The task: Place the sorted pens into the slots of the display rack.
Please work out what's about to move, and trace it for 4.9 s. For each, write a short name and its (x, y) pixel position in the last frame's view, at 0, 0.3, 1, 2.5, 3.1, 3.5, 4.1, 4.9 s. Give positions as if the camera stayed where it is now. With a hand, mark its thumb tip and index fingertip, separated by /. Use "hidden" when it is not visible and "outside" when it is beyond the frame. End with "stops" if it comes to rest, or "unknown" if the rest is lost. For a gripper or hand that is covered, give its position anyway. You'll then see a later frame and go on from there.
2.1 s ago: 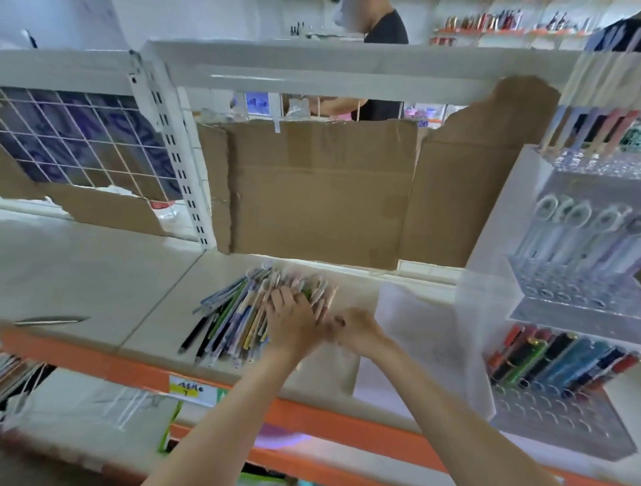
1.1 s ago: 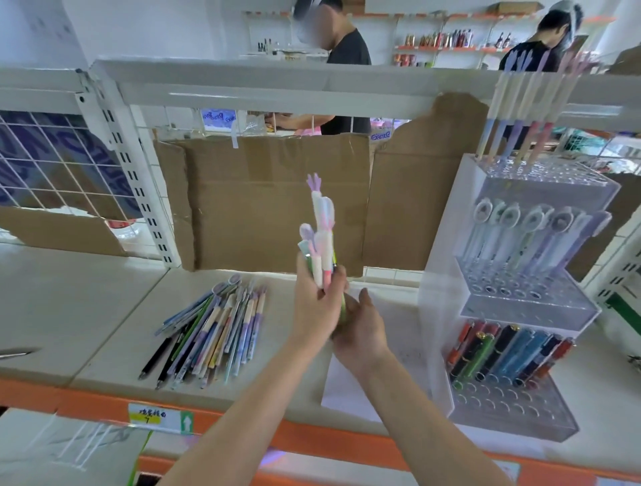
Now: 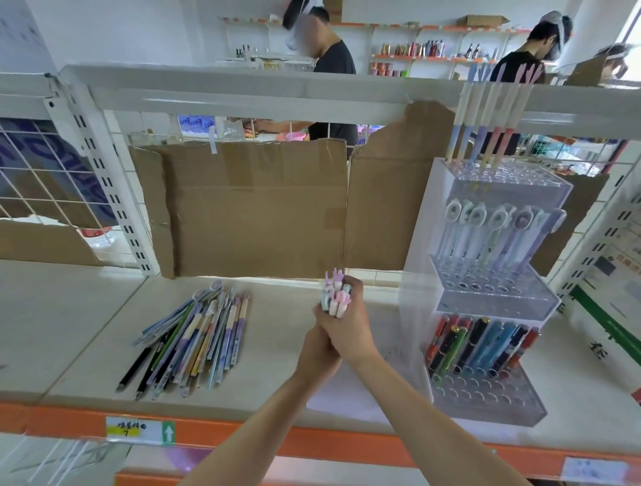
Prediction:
bunch of assorted pens: (335, 299) (365, 271) (429, 225) (448, 167) (414, 164) (400, 201) (402, 211) (434, 141)
pink and cream pen: hidden (378, 266) (459, 222) (537, 123) stops
white oval-topped pen: hidden hidden hidden (476, 158) (543, 136) (465, 222) (454, 241) (453, 244)
pink and cream pen: hidden hidden hidden hidden (459, 154) (440, 201) (441, 216) (620, 93)
purple and cream pen: hidden hidden hidden (438, 153) (401, 150) (388, 191) (388, 204) (424, 134)
left hand: (341, 332)/(340, 314) (372, 330)/(363, 320) (446, 247)/(439, 267) (464, 187)/(466, 205) (441, 184)/(439, 199) (426, 222)/(424, 237) (429, 238)/(423, 252) (456, 165)/(452, 186)
right hand: (315, 309)/(333, 280) (346, 257)/(350, 255) (451, 225)/(450, 235) (465, 170)/(464, 189) (517, 175)/(511, 172) (452, 237)/(453, 245) (433, 257)/(459, 270) (596, 99)/(591, 110)

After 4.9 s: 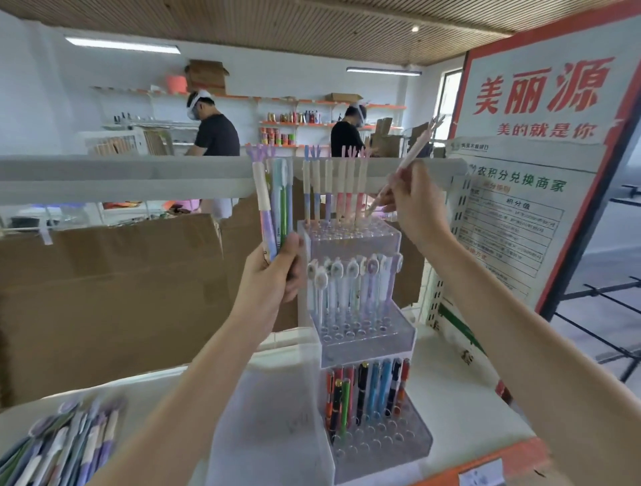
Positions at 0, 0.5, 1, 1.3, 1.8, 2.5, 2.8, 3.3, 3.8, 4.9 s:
bunch of assorted pens: (275, 215) (284, 222) (290, 229) (297, 232) (261, 280) (270, 298) (278, 298) (277, 237) (277, 221) (279, 241)
pink and cream pen: (403, 168) (390, 169) (371, 191) stops
light blue oval-topped pen: hidden hidden (310, 216) (324, 222) (356, 261) (335, 293) stops
purple and cream pen: hidden hidden hidden (314, 216) (275, 266) (293, 280) (304, 281) (376, 177) (390, 175) (377, 193)
green pen: hidden hidden hidden hidden hidden hidden hidden hidden (290, 228) (297, 251)
mint oval-topped pen: hidden (286, 207) (292, 216) (297, 221) (263, 270) (272, 282) (281, 278) (283, 219) (282, 207) (282, 226)
purple and cream pen: (265, 210) (261, 215) (267, 225) (277, 228) (248, 279) (239, 295) (247, 292) (253, 230) (259, 217) (249, 233)
pink and cream pen: hidden (277, 211) (282, 220) (287, 225) (256, 276) (263, 287) (270, 285) (274, 224) (272, 215) (273, 227)
left hand: (297, 235)/(302, 251) (300, 237)/(305, 258) (306, 252)/(311, 261) (313, 256)/(321, 264) (279, 299)/(281, 312) (288, 310)/(296, 336) (295, 312)/(304, 332) (294, 251)/(302, 270) (293, 240)/(301, 258) (297, 259)/(299, 275)
right hand: (392, 172)/(392, 179) (382, 180)/(382, 181) (369, 204)/(374, 200) (320, 242)/(317, 254) (344, 278)/(350, 286) (328, 311)/(337, 320) (324, 298)/(324, 309) (362, 193)/(364, 197) (382, 185)/(381, 188) (353, 220)/(350, 225)

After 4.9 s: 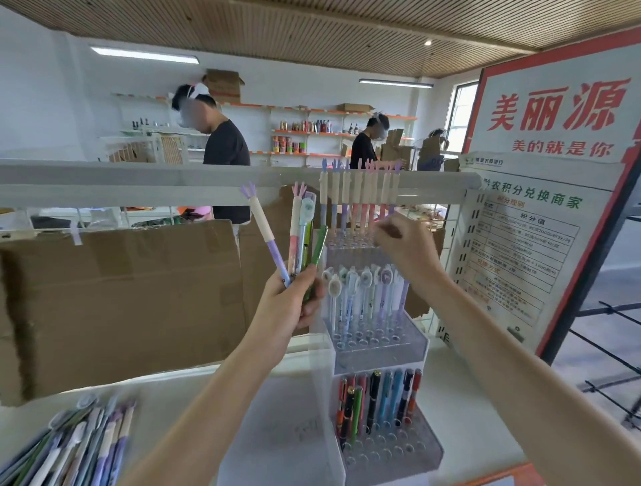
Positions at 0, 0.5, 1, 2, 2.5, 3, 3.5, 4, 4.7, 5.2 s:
bunch of assorted pens: (298, 248) (297, 297) (299, 346) (316, 364) (319, 364) (320, 365) (310, 356) (314, 368) (318, 365) (333, 357)
green pen: (317, 259) (327, 309) (379, 392) (368, 412) stops
lime green pen: hidden (309, 292) (311, 347) (342, 358) (346, 360) (355, 361) (393, 383) (381, 399) (379, 403) (379, 411)
purple oval-topped pen: hidden hidden hidden hidden (340, 341) (348, 342) (332, 343) (349, 354) (357, 356) (380, 349)
mint oval-topped pen: (302, 234) (305, 282) (306, 333) (321, 349) (324, 349) (328, 350) (317, 346) (318, 350) (324, 349) (343, 345)
purple and cream pen: (270, 240) (267, 292) (279, 347) (281, 366) (284, 366) (283, 368) (294, 356) (283, 365) (286, 363) (303, 355)
pink and cream pen: (293, 235) (295, 285) (299, 335) (313, 351) (316, 352) (319, 353) (307, 351) (311, 354) (317, 354) (335, 347)
left hand: (316, 266)/(317, 282) (311, 314)/(320, 318) (318, 361)/(320, 378) (335, 381)/(339, 422) (338, 382)/(347, 408) (342, 384)/(348, 408) (325, 374)/(337, 396) (332, 382)/(335, 396) (335, 380)/(340, 397) (349, 370)/(362, 394)
right hand: (369, 230)/(367, 235) (330, 300)/(331, 310) (379, 391)/(384, 392) (369, 416)/(377, 421) (368, 417)/(375, 416) (365, 388)/(364, 398) (384, 383)/(393, 398) (374, 408)/(386, 420) (372, 410)/(385, 418) (362, 358)/(365, 374)

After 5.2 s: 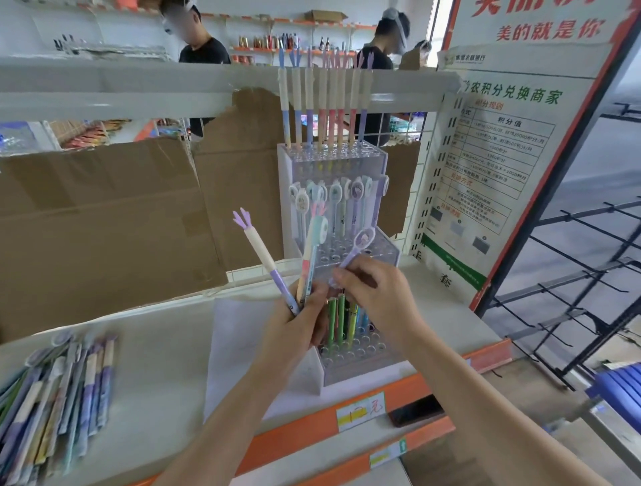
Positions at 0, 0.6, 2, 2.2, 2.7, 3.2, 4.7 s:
bunch of assorted pens: (303, 271) (250, 254) (269, 256) (271, 254) (276, 234) hidden hidden
purple oval-topped pen: (350, 258) (343, 186) (331, 219) stops
mint oval-topped pen: (314, 258) (264, 241) (382, 183) (359, 198) (353, 215) hidden (342, 212)
purple and cream pen: (272, 271) (224, 261) (251, 254) (255, 255) (272, 241) (296, 135) (284, 104)
pink and cream pen: (306, 261) (254, 247) (282, 242) (286, 245) (281, 236) (273, 144) (300, 103)
left hand: (321, 282)/(333, 300) (262, 263)/(279, 278) (289, 263)/(305, 279) (295, 266)/(307, 282) (288, 250)/(296, 280) (273, 165)/(285, 189) (281, 167)/(287, 191)
right hand: (333, 269)/(336, 283) (344, 192)/(339, 207) (373, 193)/(373, 198) (358, 201)/(358, 210) (341, 225)/(341, 228) (285, 160)/(285, 169) (291, 109)/(288, 123)

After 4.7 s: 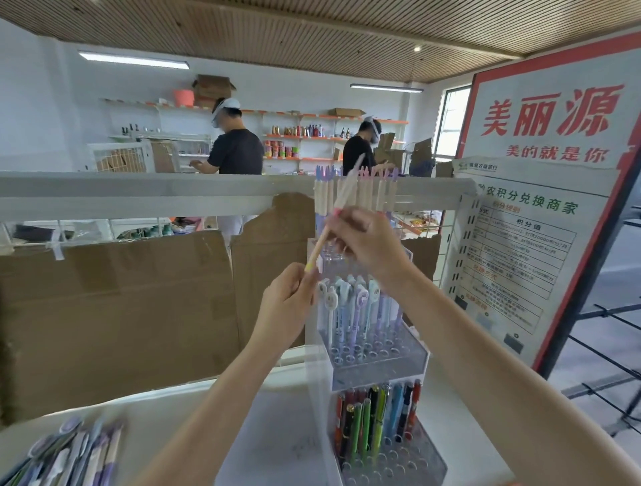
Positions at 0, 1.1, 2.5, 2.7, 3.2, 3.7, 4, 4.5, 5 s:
bunch of pastel pens: hidden (87, 477) (93, 482) (106, 475) (129, 431) (216, 415) (213, 428) (247, 379) (278, 292)
purple and cream pen: hidden hidden hidden hidden hidden hidden hidden (274, 371) (339, 271)
left hand: (313, 267)/(317, 288) (319, 349)/(312, 353) (119, 471)/(66, 471) (120, 472)/(81, 471) (166, 417)/(162, 419) (236, 447)/(233, 404) (237, 474)/(240, 462) (274, 402)/(276, 418) (302, 298)/(304, 324)
right hand: (327, 219)/(323, 229) (332, 233)/(343, 248) (193, 470)/(188, 469) (196, 470)/(190, 472) (212, 416)/(196, 426) (192, 431)/(204, 388) (192, 451)/(209, 415) (241, 369)/(254, 368) (343, 256)/(341, 272)

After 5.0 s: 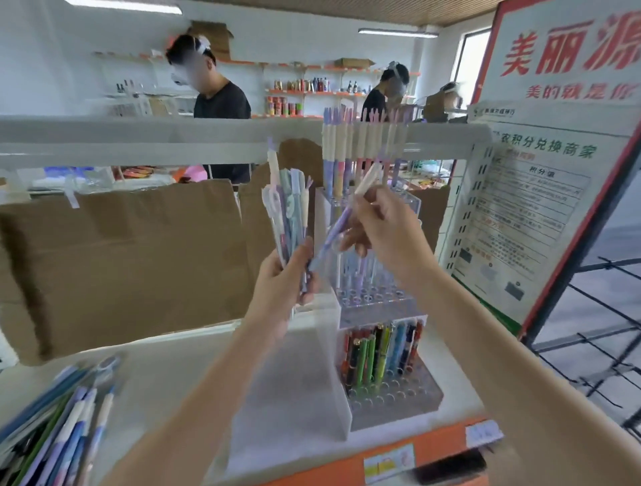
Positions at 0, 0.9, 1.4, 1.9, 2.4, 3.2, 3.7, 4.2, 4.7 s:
bunch of pastel pens: (289, 225) (273, 201) (280, 203) (293, 200) (293, 226) (317, 234) (340, 232) (305, 188) (303, 195)
purple and cream pen: (348, 209) (359, 142) (353, 165) (354, 162) (354, 162) (354, 162) hidden hidden hidden
pale blue oval-topped pen: hidden (312, 209) (317, 209) (328, 200) (395, 206) (385, 258) stops
purple and cream pen: hidden (292, 208) (296, 211) (308, 206) (305, 231) (325, 243) (344, 239) (394, 134) (366, 148)
left hand: (311, 240)/(313, 264) (305, 229)/(303, 251) (308, 232)/(309, 253) (316, 223)/(321, 239) (314, 247)/(314, 273) (336, 261)/(338, 291) (352, 254)/(362, 277) (323, 212)/(326, 243) (319, 222)/(328, 236)
right hand: (352, 198)/(349, 214) (356, 143)/(360, 139) (352, 171)/(355, 173) (315, 211)/(325, 229) (378, 228)/(385, 236) (380, 271)/(385, 275) (348, 247)/(347, 255) (383, 152)/(385, 153) (365, 158)/(368, 161)

